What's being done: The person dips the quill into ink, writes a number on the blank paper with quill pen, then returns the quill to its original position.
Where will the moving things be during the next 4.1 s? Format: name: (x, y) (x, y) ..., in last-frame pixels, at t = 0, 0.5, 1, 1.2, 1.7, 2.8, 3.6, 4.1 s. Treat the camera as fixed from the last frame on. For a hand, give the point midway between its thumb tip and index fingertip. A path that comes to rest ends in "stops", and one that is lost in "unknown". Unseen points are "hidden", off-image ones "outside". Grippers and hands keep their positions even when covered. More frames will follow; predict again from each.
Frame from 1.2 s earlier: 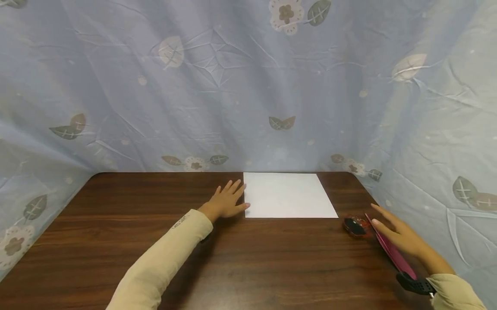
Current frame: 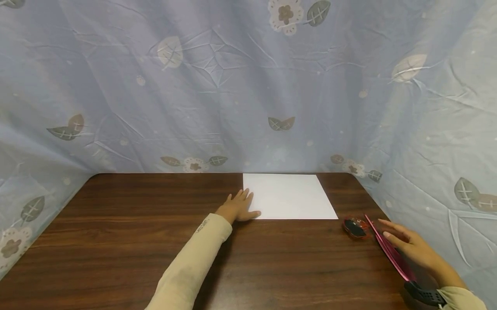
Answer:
magenta feather quill pen: (390, 249) (390, 249) (388, 248) (388, 248) (387, 247) (388, 223) (398, 218) (413, 226)
right hand: (379, 227) (373, 228) (370, 229) (370, 229) (371, 227) (382, 210) stops

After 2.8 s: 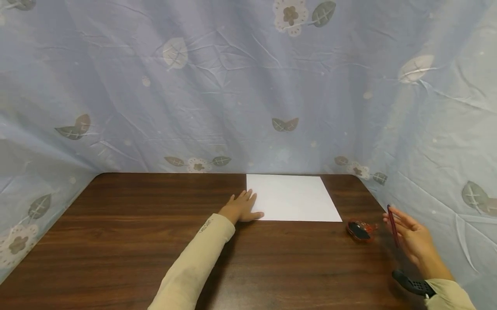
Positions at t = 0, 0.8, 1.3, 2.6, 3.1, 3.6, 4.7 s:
magenta feather quill pen: (393, 226) (403, 221) (419, 229) (410, 221) (407, 221) (403, 220) (397, 219)
right hand: (387, 213) (387, 213) (385, 214) (368, 217) (367, 220) (368, 223) (363, 225)

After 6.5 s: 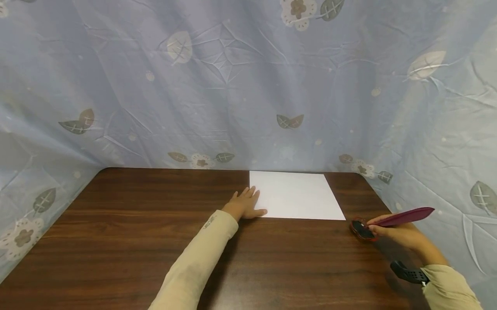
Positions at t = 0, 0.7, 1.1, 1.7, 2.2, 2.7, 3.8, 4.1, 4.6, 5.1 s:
magenta feather quill pen: (399, 219) (399, 214) (394, 206) (372, 197) (353, 194) (342, 192) (327, 194) (326, 194) stops
right hand: (367, 225) (365, 219) (357, 208) (342, 195) (328, 191) (318, 190) (307, 192) stops

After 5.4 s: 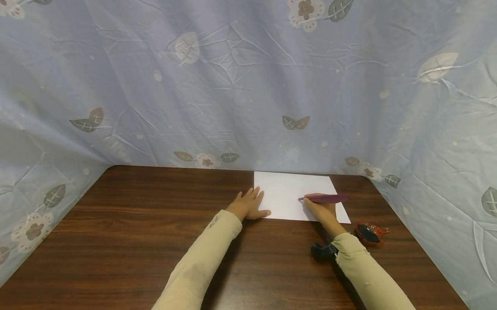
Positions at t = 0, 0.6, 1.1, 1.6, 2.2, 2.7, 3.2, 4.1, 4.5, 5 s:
magenta feather quill pen: (325, 199) (322, 203) (325, 207) (332, 210) (342, 211) (345, 209) (341, 206) (327, 206) stops
right hand: (304, 197) (301, 202) (303, 207) (308, 211) (318, 212) (321, 208) (317, 204) (303, 205) stops

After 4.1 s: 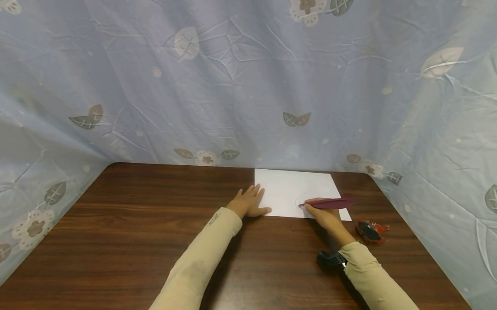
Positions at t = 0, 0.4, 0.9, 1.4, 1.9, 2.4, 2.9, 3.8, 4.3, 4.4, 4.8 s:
magenta feather quill pen: (328, 204) (326, 205) (326, 206) (329, 201) (339, 199) (358, 199) (380, 204) (399, 215) (393, 225) (393, 225) (381, 231)
right hand: (304, 203) (303, 204) (303, 205) (304, 197) (313, 194) (330, 192) (348, 193) (378, 203) (388, 206) stops

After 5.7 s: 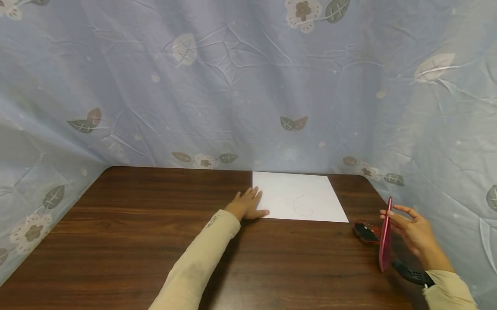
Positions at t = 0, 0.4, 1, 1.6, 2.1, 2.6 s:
magenta feather quill pen: (386, 234) (394, 247) (405, 264) (405, 266) (406, 266) hidden
right hand: (387, 210) (387, 221) (388, 237) stops

